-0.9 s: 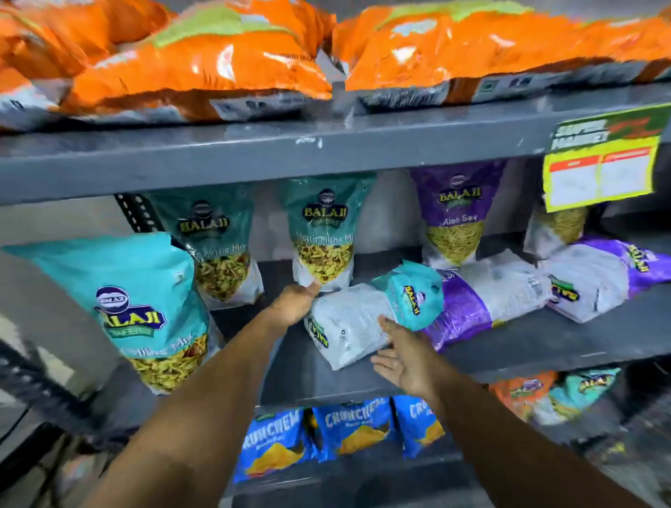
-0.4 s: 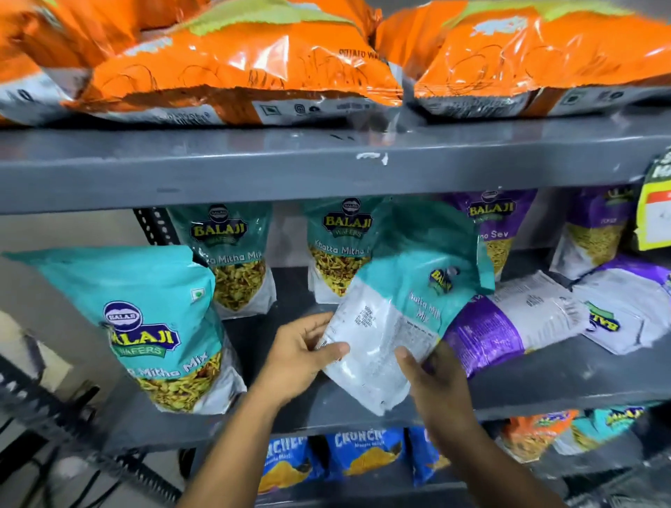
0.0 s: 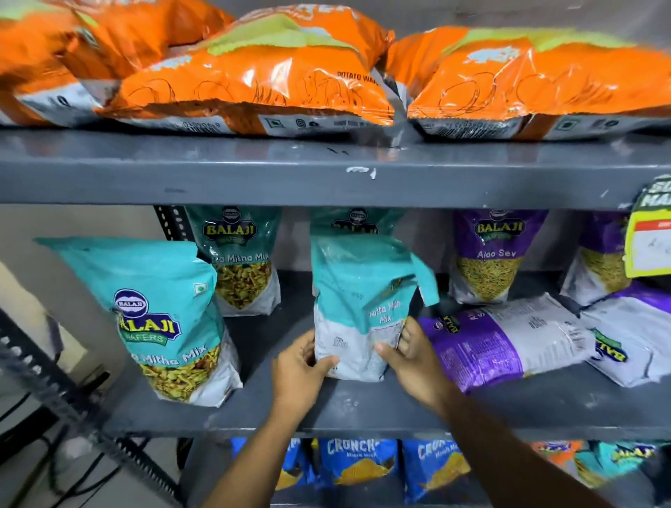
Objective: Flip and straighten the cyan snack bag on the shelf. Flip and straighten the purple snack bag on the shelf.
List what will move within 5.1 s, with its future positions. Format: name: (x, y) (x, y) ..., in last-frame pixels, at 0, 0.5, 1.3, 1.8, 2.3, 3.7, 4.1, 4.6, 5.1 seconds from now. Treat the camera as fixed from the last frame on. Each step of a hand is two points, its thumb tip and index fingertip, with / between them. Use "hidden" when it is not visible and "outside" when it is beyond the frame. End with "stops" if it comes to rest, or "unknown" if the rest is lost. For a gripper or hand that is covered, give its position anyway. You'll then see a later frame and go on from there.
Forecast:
cyan Balaji snack bag: (365, 306) (359, 304) (362, 314) (348, 327) stops
purple Aloo Sev snack bag: (505, 340) (505, 340) (505, 340) (503, 344) (512, 344) (591, 322) (568, 309) (567, 303) (567, 303)
purple Aloo Sev snack bag: (632, 335) (632, 335) (632, 335) (632, 335) (632, 335) (632, 335) (632, 335) (632, 335) (663, 332)
left hand: (334, 360)/(332, 331) (352, 317)/(337, 299) (347, 391)/(321, 344) (365, 417)/(326, 382) (492, 353)/(516, 372) (552, 359)/(504, 317) (547, 360)/(495, 314) outside outside/(628, 328)
right hand: (379, 346)/(381, 323) (356, 427)/(373, 372) (373, 385)/(364, 354) (440, 316)/(430, 304) (475, 309)/(481, 314) (537, 387)/(550, 337) (555, 373)/(547, 327) outside outside

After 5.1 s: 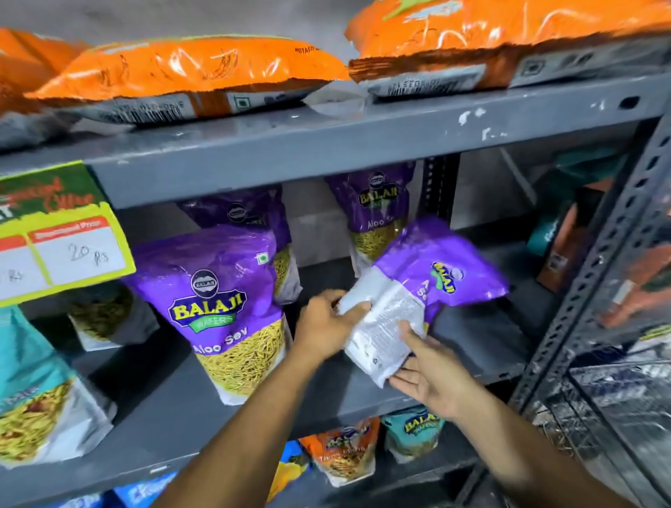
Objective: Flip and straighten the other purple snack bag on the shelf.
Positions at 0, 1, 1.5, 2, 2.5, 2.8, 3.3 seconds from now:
purple Aloo Sev snack bag: (218, 312) (218, 312) (218, 312) (218, 312) (218, 312) (218, 312) (241, 303)
purple Aloo Sev snack bag: (417, 299) (409, 266) (413, 268) (423, 271) (427, 270) stops
left hand: (371, 306)/(356, 307) (432, 292)/(396, 275) (416, 299)/(387, 260) (422, 261)/(414, 234) (422, 271)/(396, 234) (341, 420)/(299, 377) (249, 372)/(236, 340)
right hand: (397, 325)/(389, 331) (381, 367)/(424, 321) (423, 344)/(433, 299) (430, 345)/(436, 298) (433, 295)/(435, 269) (417, 346)/(431, 329) (267, 377)/(282, 323)

